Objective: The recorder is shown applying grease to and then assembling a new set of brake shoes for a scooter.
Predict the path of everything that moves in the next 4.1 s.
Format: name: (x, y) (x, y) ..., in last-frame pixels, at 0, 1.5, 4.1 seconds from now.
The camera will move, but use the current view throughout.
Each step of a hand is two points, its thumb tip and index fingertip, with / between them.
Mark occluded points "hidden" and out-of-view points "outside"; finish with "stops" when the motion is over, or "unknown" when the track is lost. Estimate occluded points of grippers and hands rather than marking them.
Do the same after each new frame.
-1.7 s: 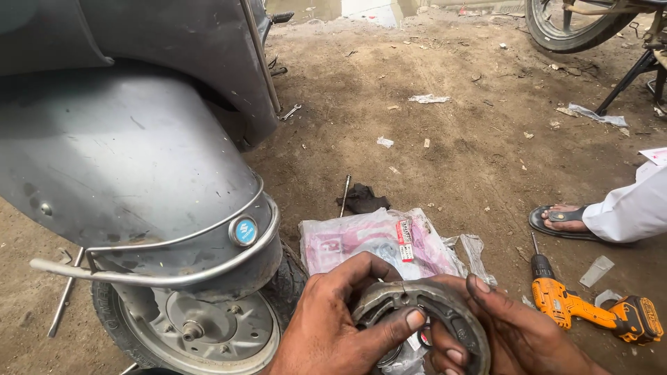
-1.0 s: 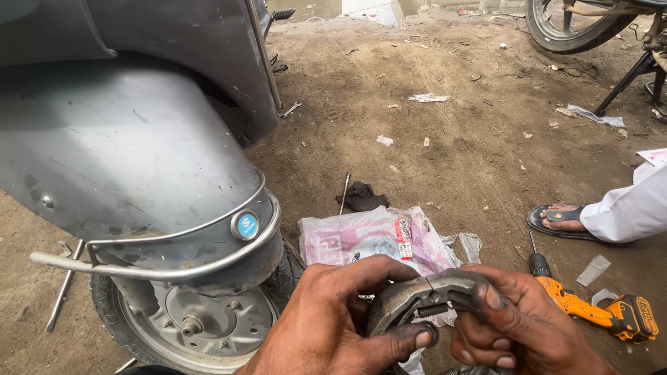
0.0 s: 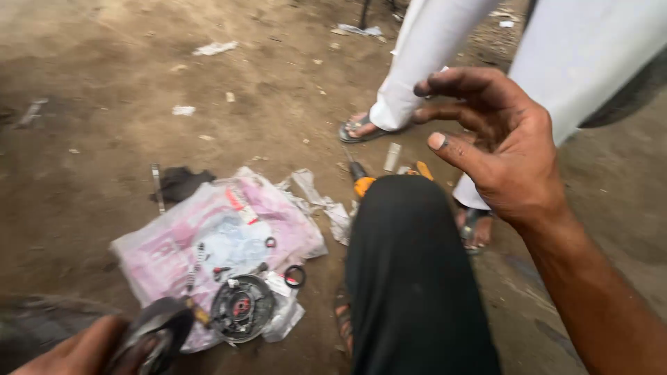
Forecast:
grey metal brake shoe pair with springs: (151, 339) outside outside
left hand: (174, 336)/(158, 320) (18, 368)/(77, 351) (14, 370)/(69, 366)
right hand: (421, 173)/(417, 117) (357, 189)/(365, 149) unknown

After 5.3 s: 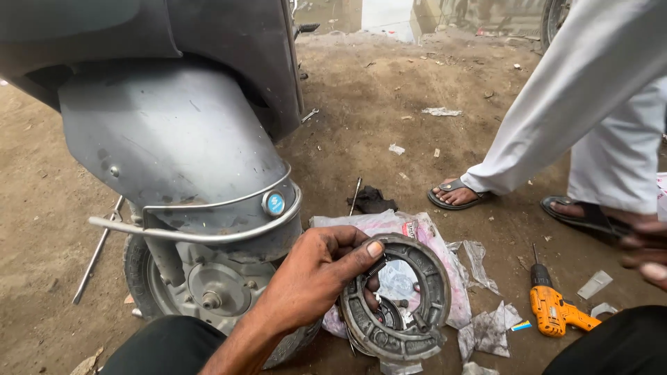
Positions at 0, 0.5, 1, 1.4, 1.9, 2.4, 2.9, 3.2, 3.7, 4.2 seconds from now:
grey metal brake shoe pair with springs: (395, 297) (400, 310) (403, 315) (404, 318) (426, 334) (414, 321) (396, 312) stops
left hand: (379, 253)/(384, 271) (381, 263)/(388, 276) (385, 266)/(390, 283) (386, 267)/(392, 283) (404, 298)/(397, 274) (407, 274)/(399, 290) (384, 258)/(381, 277) (384, 258)/(382, 279) (386, 260)/(384, 284) (385, 255)/(386, 277)
right hand: (634, 260)/(637, 238) (441, 332)/(420, 306) (430, 339)/(410, 320) (425, 343)/(414, 312) (441, 293)/(409, 285) (431, 285)/(407, 269) (422, 344)/(407, 305) (413, 345)/(410, 315) (409, 350)/(406, 317) (405, 351)/(411, 316)

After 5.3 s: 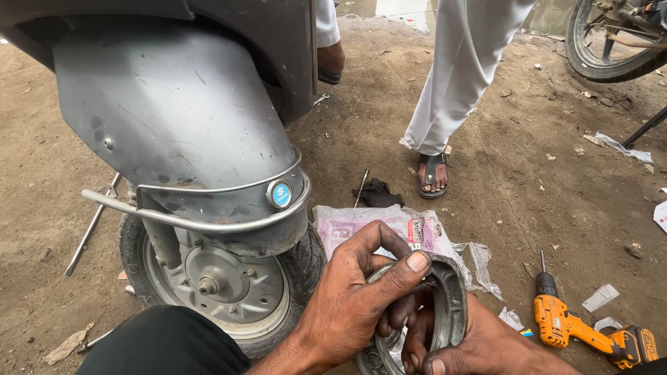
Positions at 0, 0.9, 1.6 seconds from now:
left hand: (421, 258)/(410, 265) (408, 252)/(404, 261) (405, 246)/(384, 257)
right hand: (436, 369)/(402, 324) (426, 361)/(426, 312) (425, 330)/(418, 267)

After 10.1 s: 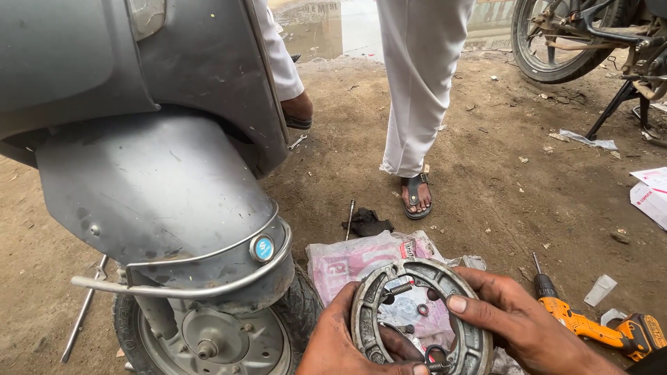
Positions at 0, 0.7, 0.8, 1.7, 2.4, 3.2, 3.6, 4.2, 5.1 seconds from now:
grey metal brake shoe pair with springs: (421, 325) (416, 324) (411, 326) (414, 332) (409, 326) (413, 329) (410, 324) (404, 330) (424, 342)
left hand: (419, 363)/(397, 287) (422, 364)/(404, 283) (422, 364)/(405, 283) (395, 324)/(384, 298) (369, 287)/(389, 286) (374, 297)/(389, 306) (376, 305)/(383, 303) (390, 318)/(387, 306) outside/(391, 303)
right hand: (453, 297)/(430, 285) (445, 303)/(420, 282) (441, 305)/(418, 287) (429, 302)/(425, 287) (443, 312)/(423, 279) (424, 318)/(409, 290) (421, 319)/(397, 295) (406, 315)/(413, 290) (418, 312)/(415, 299)

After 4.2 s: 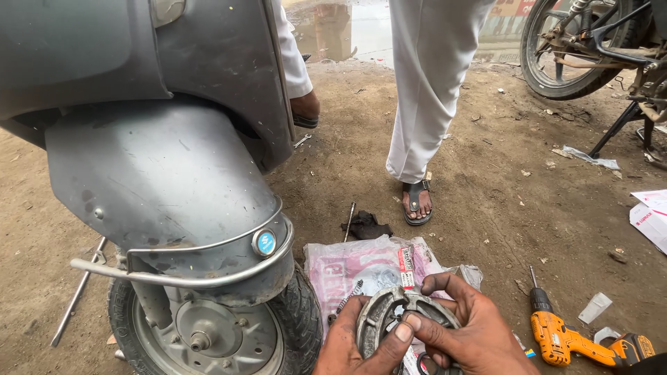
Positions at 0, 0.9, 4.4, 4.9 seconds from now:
grey metal brake shoe pair with springs: (410, 333) (431, 347) hidden hidden
left hand: (398, 320)/(394, 308) outside/(398, 306) unknown
right hand: (412, 319)/(420, 294) (427, 316)/(423, 303) unknown

